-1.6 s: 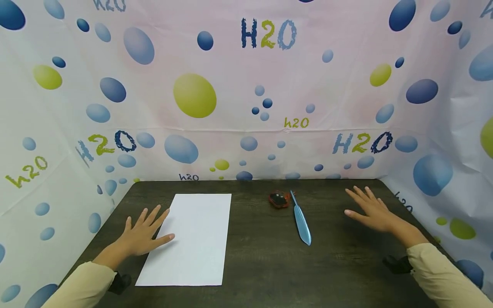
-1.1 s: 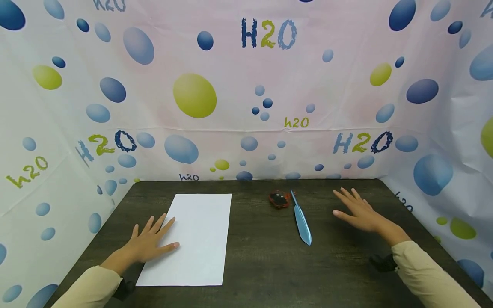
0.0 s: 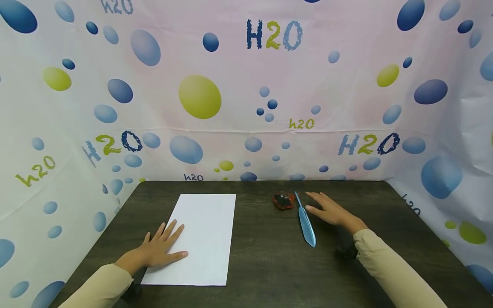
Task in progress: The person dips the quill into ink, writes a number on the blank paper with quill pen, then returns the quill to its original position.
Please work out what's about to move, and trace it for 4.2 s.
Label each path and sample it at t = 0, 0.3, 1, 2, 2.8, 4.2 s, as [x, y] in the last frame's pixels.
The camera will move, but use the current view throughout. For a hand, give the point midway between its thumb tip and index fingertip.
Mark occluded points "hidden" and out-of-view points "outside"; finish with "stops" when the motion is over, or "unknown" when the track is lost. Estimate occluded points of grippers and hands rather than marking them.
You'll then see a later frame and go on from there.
blue feather quill pen: [305, 222] [305, 222] [305, 221] [299, 210] [318, 190] [311, 191]
right hand: [307, 200] [302, 201] [300, 207] [299, 200] [297, 193] [290, 201]

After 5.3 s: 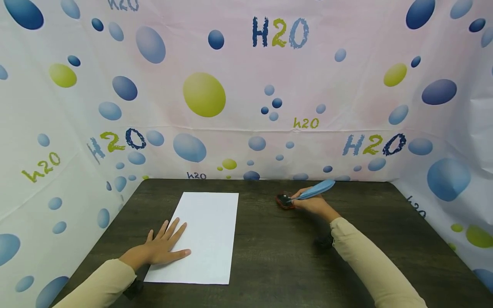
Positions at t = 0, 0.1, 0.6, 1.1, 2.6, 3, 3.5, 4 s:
blue feather quill pen: [312, 192] [311, 191] [313, 192] [312, 191] [310, 193] [310, 193] [290, 194] [261, 198]
right hand: [292, 202] [292, 201] [294, 201] [292, 201] [291, 201] [287, 199] [266, 197] [238, 203]

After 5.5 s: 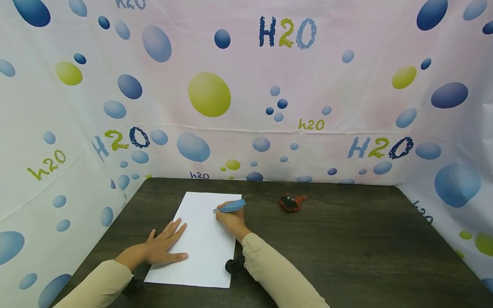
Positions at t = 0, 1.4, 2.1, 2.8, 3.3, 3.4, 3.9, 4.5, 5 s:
blue feather quill pen: [230, 207] [229, 211] [226, 213] [221, 217] [221, 220] [221, 220] [221, 222] [225, 222] [230, 222]
right hand: [216, 211] [215, 213] [210, 217] [205, 222] [203, 226] [202, 227] [201, 232] [204, 237] [210, 240]

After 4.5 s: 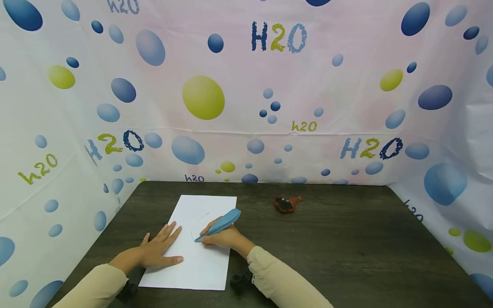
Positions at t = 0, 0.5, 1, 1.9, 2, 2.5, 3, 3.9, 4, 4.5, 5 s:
blue feather quill pen: [220, 224] [225, 223] [234, 219] [237, 214] [236, 214] [231, 216] [223, 220] [215, 225] [215, 225] [218, 221] [226, 215]
right hand: [199, 239] [205, 242] [214, 236] [218, 223] [218, 223] [211, 223] [204, 227] [196, 234] [196, 234] [198, 230] [204, 221]

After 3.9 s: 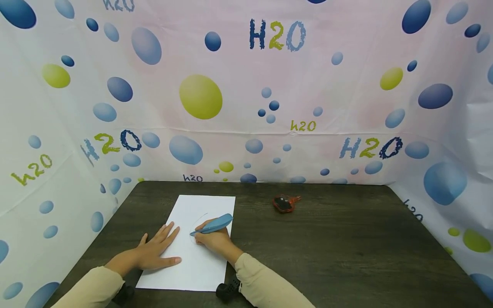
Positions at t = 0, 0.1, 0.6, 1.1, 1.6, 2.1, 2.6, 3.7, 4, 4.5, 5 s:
blue feather quill pen: [213, 225] [213, 225] [216, 222] [225, 216] [236, 210] [252, 207] [275, 204] [322, 203] [320, 204] [315, 212] [292, 204]
right hand: [194, 235] [194, 234] [196, 231] [202, 222] [212, 214] [229, 208] [251, 204] [300, 199] [303, 201] [305, 199] [308, 193]

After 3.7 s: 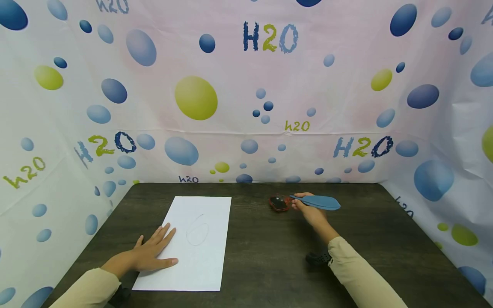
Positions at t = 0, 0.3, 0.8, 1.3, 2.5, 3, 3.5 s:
blue feather quill pen: [317, 201] [314, 202] [310, 211] [287, 203] [301, 219] stops
right hand: [295, 198] [298, 200] [300, 198] [303, 192] [301, 198] [296, 203] [295, 205]

